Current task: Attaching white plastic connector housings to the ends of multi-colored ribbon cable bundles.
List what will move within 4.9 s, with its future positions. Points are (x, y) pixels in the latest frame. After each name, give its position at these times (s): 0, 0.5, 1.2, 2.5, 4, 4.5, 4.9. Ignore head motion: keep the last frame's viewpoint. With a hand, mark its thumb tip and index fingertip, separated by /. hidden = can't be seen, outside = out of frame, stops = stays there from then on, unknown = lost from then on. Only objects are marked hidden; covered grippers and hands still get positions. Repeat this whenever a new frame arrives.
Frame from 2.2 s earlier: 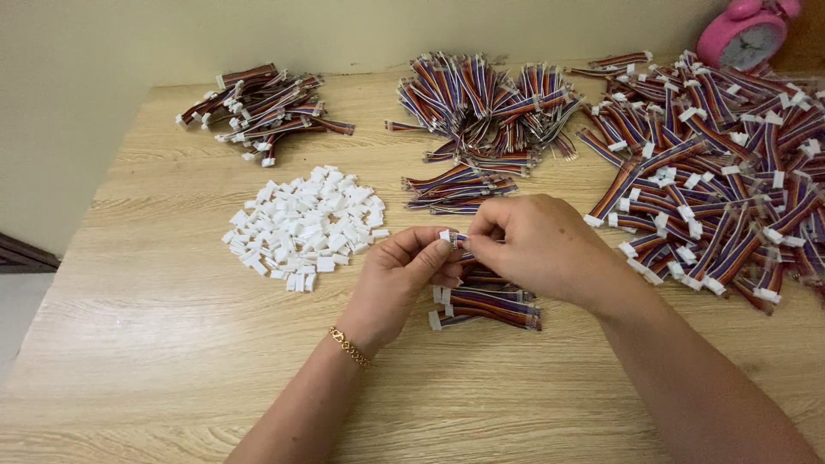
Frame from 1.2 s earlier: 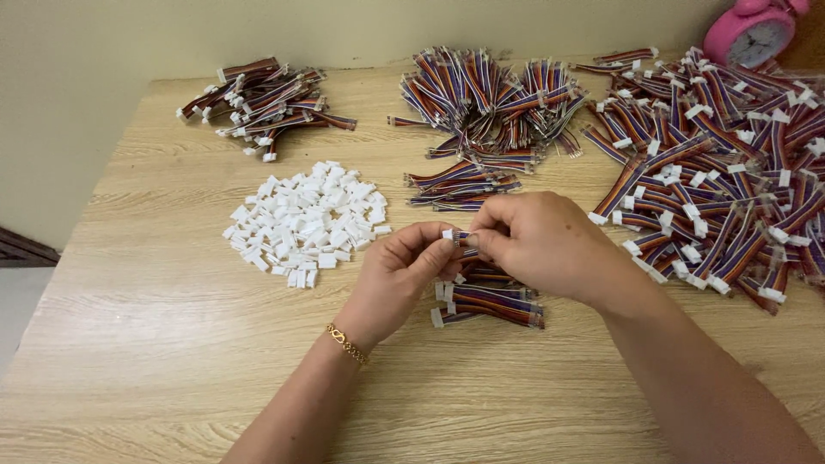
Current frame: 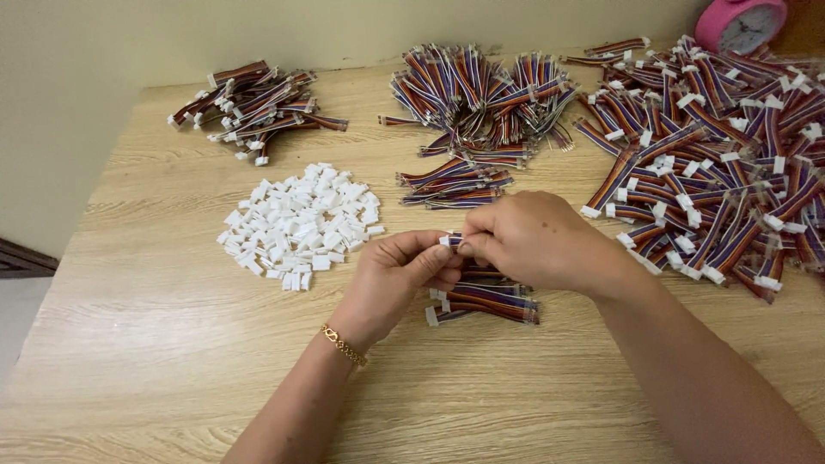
white plastic connector housing: (445, 241) (441, 235) (461, 225) hidden hidden hidden hidden
multi-colored ribbon cable: (458, 241) (453, 237) (501, 231) hidden hidden hidden hidden
multi-colored ribbon cable: hidden hidden hidden (441, 178) (459, 201) stops
left hand: (440, 249)/(449, 241) (435, 243)/(447, 237) (434, 248)/(434, 224) (465, 176)/(470, 175) (450, 195)/(458, 188) (441, 200)/(447, 191) (400, 194)/(443, 202)
right hand: (474, 242)/(483, 260) (469, 235)/(476, 260) (496, 201)/(504, 181) (480, 162)/(469, 174) (462, 212)/(447, 212) (465, 216)/(455, 219) (465, 214)/(458, 221)

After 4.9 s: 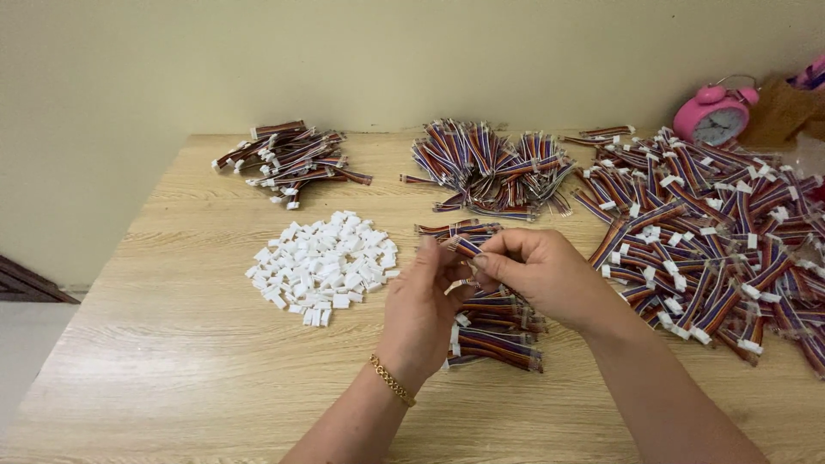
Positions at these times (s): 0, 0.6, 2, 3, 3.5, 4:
multi-colored ribbon cable: (472, 251) (470, 255) (475, 263) (468, 269) stops
left hand: (423, 239)/(460, 249) (456, 252)/(464, 245) (391, 280)/(389, 282) (429, 266)/(437, 257) (434, 270)/(442, 253) (433, 272)/(442, 255)
right hand: (479, 261)/(472, 267) (477, 269)/(471, 276) (476, 264)/(473, 281) (473, 276)/(470, 288) (477, 282)/(474, 294) (478, 286)/(473, 293)

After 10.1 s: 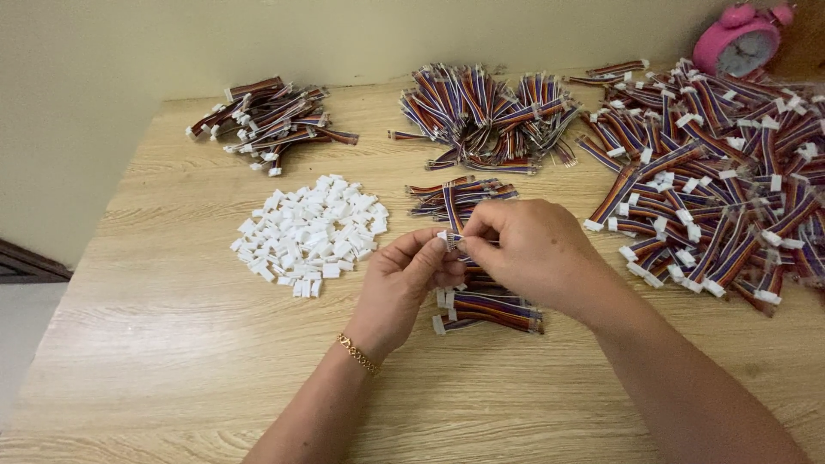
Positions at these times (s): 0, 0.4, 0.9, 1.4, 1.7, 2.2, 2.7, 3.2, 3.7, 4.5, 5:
left hand: (437, 241)/(450, 236) (441, 243)/(453, 234) (438, 246)/(450, 233) (444, 245)/(457, 234) (447, 245)/(458, 235) (448, 249)/(457, 238) (442, 248)/(453, 238) (442, 249)/(455, 240) (445, 253)/(457, 241) (448, 255)/(457, 240) (439, 249)/(449, 236)
right hand: (476, 249)/(482, 255) (478, 249)/(478, 255) (479, 249)/(474, 256) (479, 242)/(479, 256) (481, 235)/(493, 264) (479, 245)/(491, 260) (486, 258)/(489, 275) (481, 252)/(483, 271) (478, 254)/(484, 274) (479, 249)/(474, 255) (475, 242)/(473, 261)

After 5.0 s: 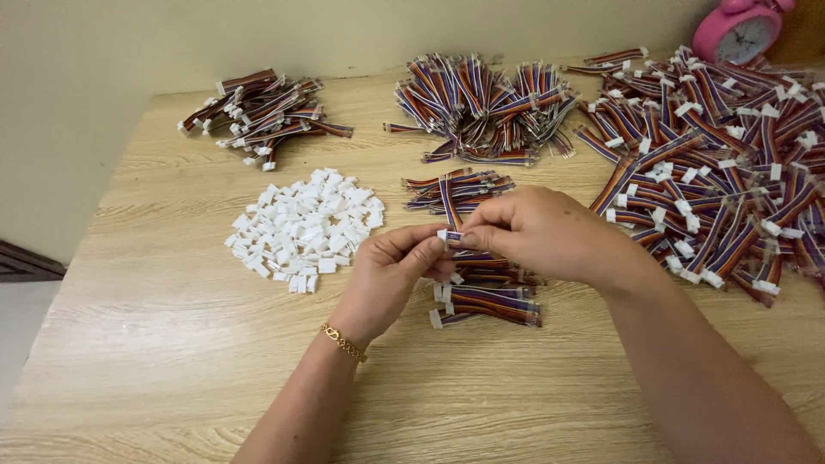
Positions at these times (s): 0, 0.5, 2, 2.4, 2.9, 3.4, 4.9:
multi-colored ribbon cable: (458, 237) (460, 238) (481, 261) stops
multi-colored ribbon cable: (449, 205) (449, 205) (480, 179) (456, 214) (461, 241) (474, 235) (459, 273)
right hand: (470, 233)/(469, 252) (471, 235)/(484, 257) (471, 194)/(486, 215) (462, 221)/(459, 223) (470, 214)/(457, 222) (487, 220)/(487, 223) (473, 270)/(474, 278)

